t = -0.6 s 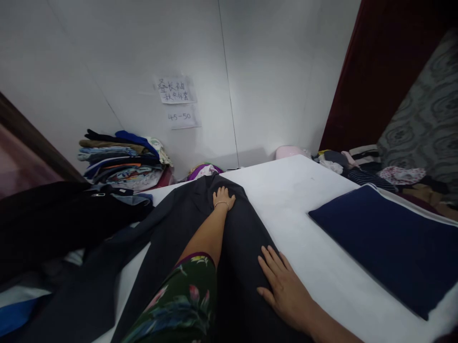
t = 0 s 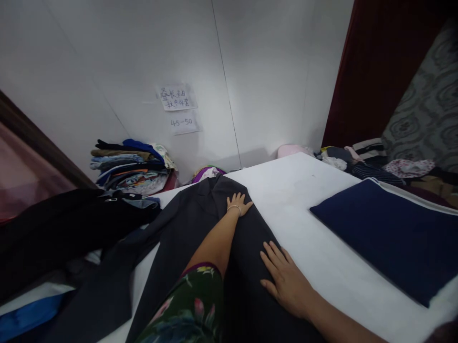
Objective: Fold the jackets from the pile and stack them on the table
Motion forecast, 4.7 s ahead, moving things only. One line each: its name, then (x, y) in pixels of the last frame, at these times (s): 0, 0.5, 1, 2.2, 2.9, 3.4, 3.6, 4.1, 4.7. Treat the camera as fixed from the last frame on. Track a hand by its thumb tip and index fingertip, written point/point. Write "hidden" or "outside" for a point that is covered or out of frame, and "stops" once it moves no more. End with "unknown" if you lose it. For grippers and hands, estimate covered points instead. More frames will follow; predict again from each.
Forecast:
dark gray jacket: (223, 255) (223, 255) (223, 255) (223, 275) (205, 292) (186, 317) (181, 318) outside (189, 334)
left hand: (252, 201)/(245, 195) (262, 231)/(254, 216) (261, 238)/(249, 223) (86, 321)/(65, 317) (60, 325)/(63, 324) outside/(119, 309) outside/(122, 322) outside (240, 340)/(241, 301)
right hand: (263, 282)/(259, 253) (262, 279)/(260, 250) outside/(297, 329) (260, 320)/(257, 281) (249, 316)/(240, 287) (153, 304)/(151, 301) (136, 311)/(154, 265) (129, 185)/(128, 171) (200, 136)/(199, 132)

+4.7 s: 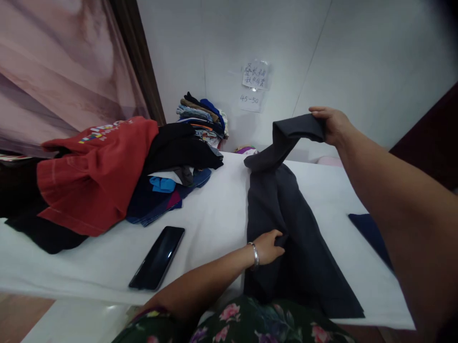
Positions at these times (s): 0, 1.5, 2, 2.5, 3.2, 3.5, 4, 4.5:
dark gray jacket: (283, 221) (280, 218) (278, 216) stops
left hand: (285, 252)/(284, 237) (264, 160)/(259, 158) (263, 169)/(256, 163) (254, 162)/(249, 158) (274, 176)/(269, 169) (275, 180)/(270, 175) (273, 190)/(268, 183) (258, 221)/(256, 211)

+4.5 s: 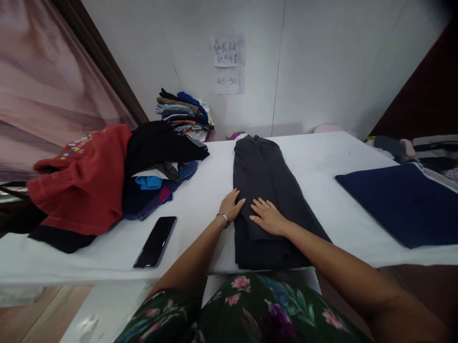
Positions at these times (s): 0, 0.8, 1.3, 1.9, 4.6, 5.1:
dark gray jacket: (269, 191) (270, 195) (268, 192) (265, 189) (250, 190) (250, 188)
left hand: (243, 199)/(241, 191) (239, 180)/(239, 180) unknown
right hand: (250, 217)/(250, 206) (260, 237)/(251, 235) (256, 251)/(247, 238) (255, 204)/(256, 191) (321, 188)/(320, 187) (321, 164)/(320, 166)

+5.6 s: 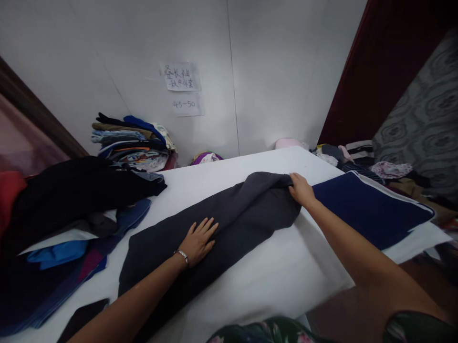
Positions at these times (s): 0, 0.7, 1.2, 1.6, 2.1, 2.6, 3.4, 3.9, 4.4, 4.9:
left hand: (211, 240)/(218, 224) (216, 223)/(217, 215) (213, 198)/(213, 196) (213, 198)/(212, 203) (210, 201)/(208, 205) (204, 208)/(200, 209) (206, 207)/(204, 199) (216, 219)/(214, 209) (220, 265)/(225, 245) (216, 264)/(223, 248)
right hand: (289, 189)/(287, 177) (276, 195)/(270, 196) (266, 175)/(270, 178) (261, 176)/(262, 173) (262, 183)/(259, 183) (257, 184)/(259, 185) (267, 179)/(272, 177) (294, 187)/(292, 184) (294, 201)/(293, 199) (295, 201)/(301, 195)

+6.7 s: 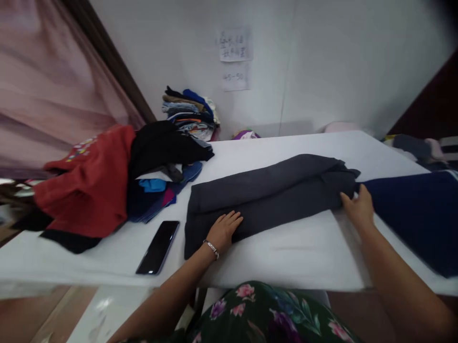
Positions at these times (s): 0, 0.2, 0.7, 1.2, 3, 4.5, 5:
dark gray jacket: (268, 197) (268, 197) (271, 198) (278, 196) (250, 193) (250, 196) (252, 197)
left hand: (228, 233)/(244, 219) (219, 237)/(232, 223) (184, 239)/(196, 227) (211, 196)/(203, 193) (209, 176)/(200, 166) (275, 166)/(275, 166) (288, 178)/(286, 181)
right hand: (339, 192)/(351, 183) (301, 198)/(300, 185) (268, 206)/(265, 194) (268, 205)/(265, 194) (340, 177)/(338, 180) (303, 175)/(309, 168) (304, 176)/(316, 164)

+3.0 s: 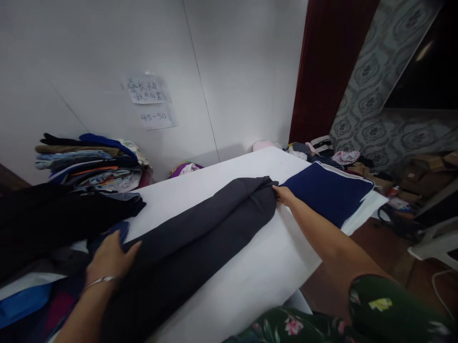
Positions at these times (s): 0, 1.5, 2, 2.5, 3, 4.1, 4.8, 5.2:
dark gray jacket: (204, 234) (205, 237) (207, 237) (212, 242) (207, 235) (196, 243) (197, 243) (198, 240)
left hand: (142, 239)/(126, 230) (221, 195)/(221, 195) (235, 202)/(236, 205) (219, 195)/(216, 198) (226, 207)/(223, 199) (221, 228)/(224, 223) (228, 248)/(237, 238) (214, 254)/(227, 238)
right hand: (272, 186)/(272, 188) (247, 194)/(250, 185) (249, 195)/(253, 181) (248, 195)/(252, 183) (247, 194)/(250, 183) (265, 219)/(266, 222) (263, 234)/(264, 240) (267, 215)/(262, 204)

